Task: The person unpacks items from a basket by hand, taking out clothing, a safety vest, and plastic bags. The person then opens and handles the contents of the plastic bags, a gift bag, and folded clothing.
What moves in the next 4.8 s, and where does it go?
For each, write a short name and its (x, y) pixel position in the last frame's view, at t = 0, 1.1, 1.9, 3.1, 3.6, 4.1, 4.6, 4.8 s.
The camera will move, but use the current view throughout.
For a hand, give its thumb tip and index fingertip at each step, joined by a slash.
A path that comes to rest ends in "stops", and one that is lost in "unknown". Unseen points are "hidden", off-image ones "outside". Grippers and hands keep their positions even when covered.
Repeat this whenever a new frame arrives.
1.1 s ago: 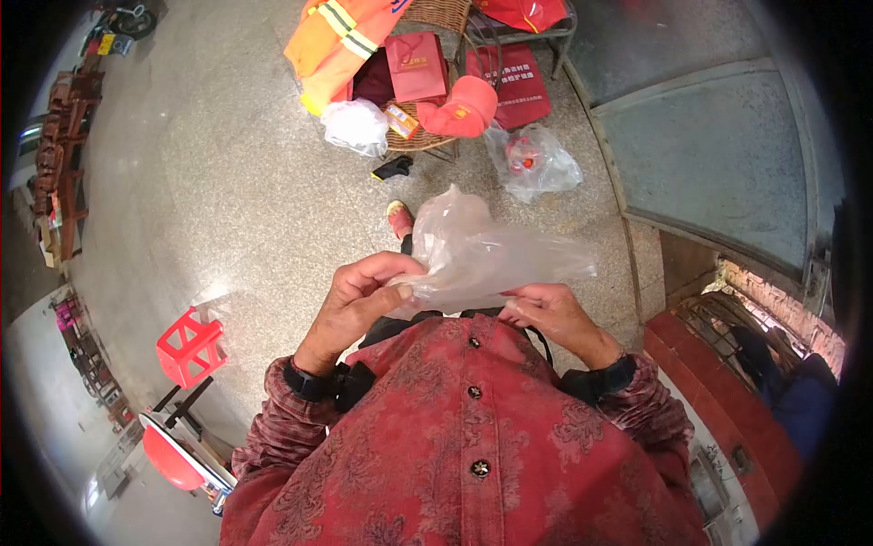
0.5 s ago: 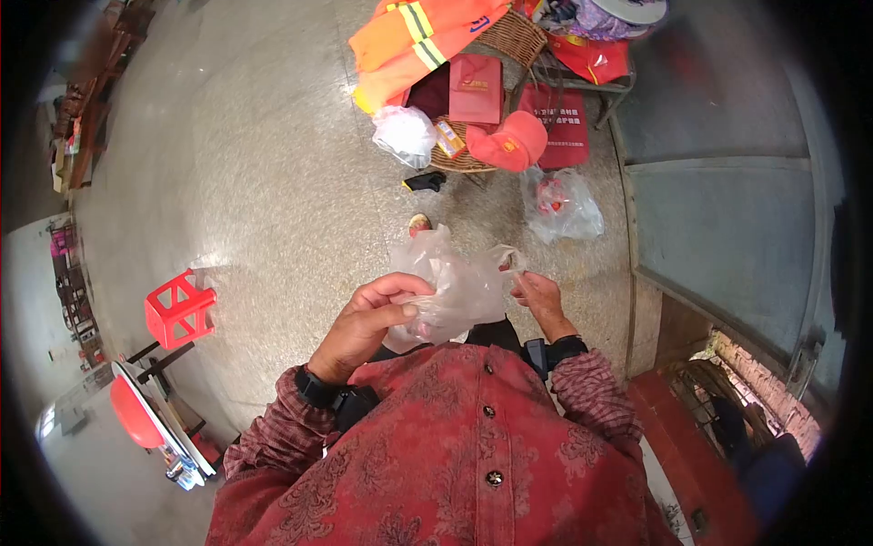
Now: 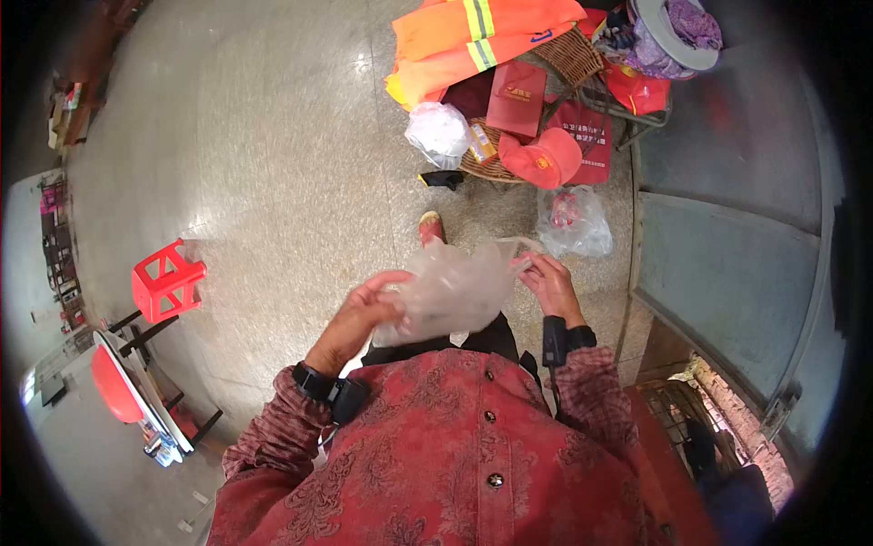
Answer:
translucent empty plastic bag: (447, 289) (466, 236) (513, 244) (502, 243) (554, 205) (545, 153) (524, 166) (537, 168)
red paper gift bag: (517, 98) (517, 98) (517, 98) (528, 113) (531, 189) (521, 201) (495, 218) (505, 199)
left hand: (407, 307)/(417, 279) (497, 310)/(513, 291) (517, 173)/(506, 162) (517, 136)/(513, 143) (489, 212)/(493, 202) (462, 234)/(472, 217) (461, 254)/(461, 230) (494, 248)/(492, 220)
right hand: (541, 253)/(530, 257) (495, 272)/(486, 281) (503, 296)/(511, 301) (503, 298)/(506, 302) (561, 240)/(549, 243) (571, 202)/(561, 213) (518, 246)/(515, 253) (515, 239)/(514, 250)

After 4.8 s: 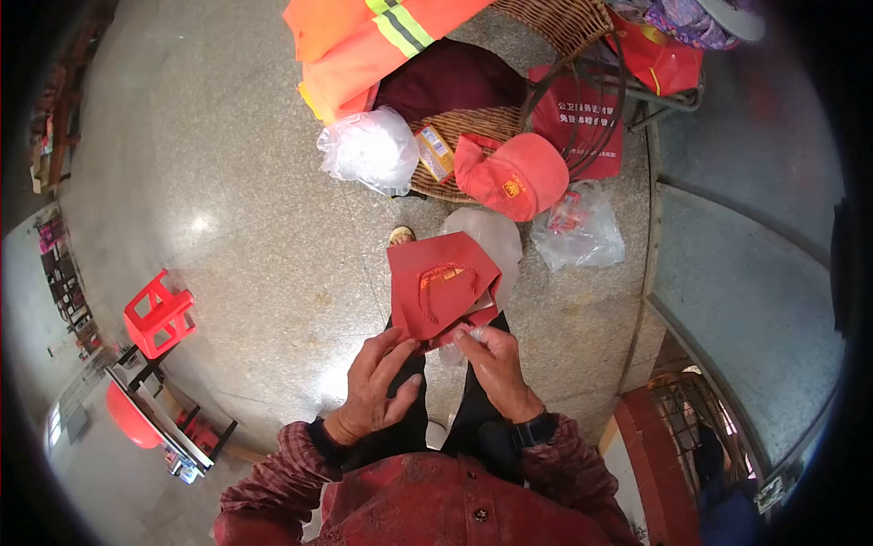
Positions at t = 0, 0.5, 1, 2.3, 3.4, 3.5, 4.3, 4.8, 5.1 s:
translucent empty plastic bag: (491, 238) (509, 265) (511, 255) (465, 308) (512, 236) stops
red paper gift bag: (442, 287) (463, 299) (469, 283) (421, 247) (435, 265) (444, 267) (475, 335) (498, 349) (500, 348)
folded maroon garment: (447, 79) (447, 79) (447, 79) (447, 79) (447, 79) (447, 79) (447, 79) (455, 78) (478, 84)
left hand: (422, 373)/(415, 336) (418, 292)/(418, 286) (419, 255)/(415, 257) (395, 255)/(397, 252) (421, 284)/(418, 275) (433, 293)/(432, 284) (482, 204)/(457, 155) (434, 96)/(446, 58) (471, 93)/(489, 72)
right hand: (464, 335)/(465, 349) (489, 335)/(489, 345) (500, 312)/(499, 327) (501, 347)/(496, 349) (492, 301)/(498, 279) (467, 310)/(474, 286) (498, 374)/(502, 382) (510, 390)/(510, 400) (513, 387)/(516, 397)

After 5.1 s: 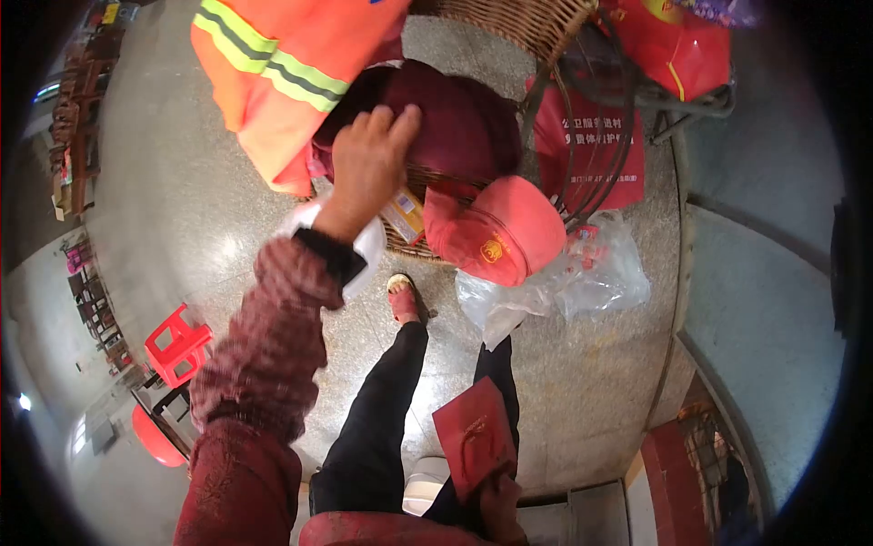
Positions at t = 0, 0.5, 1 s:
red paper gift bag: (476, 435) (462, 479) (472, 465)
folded maroon garment: (426, 123) (566, 419) (329, 422)
left hand: (405, 145)/(421, 111) (522, 516)/(577, 520) (311, 457)/(310, 433)

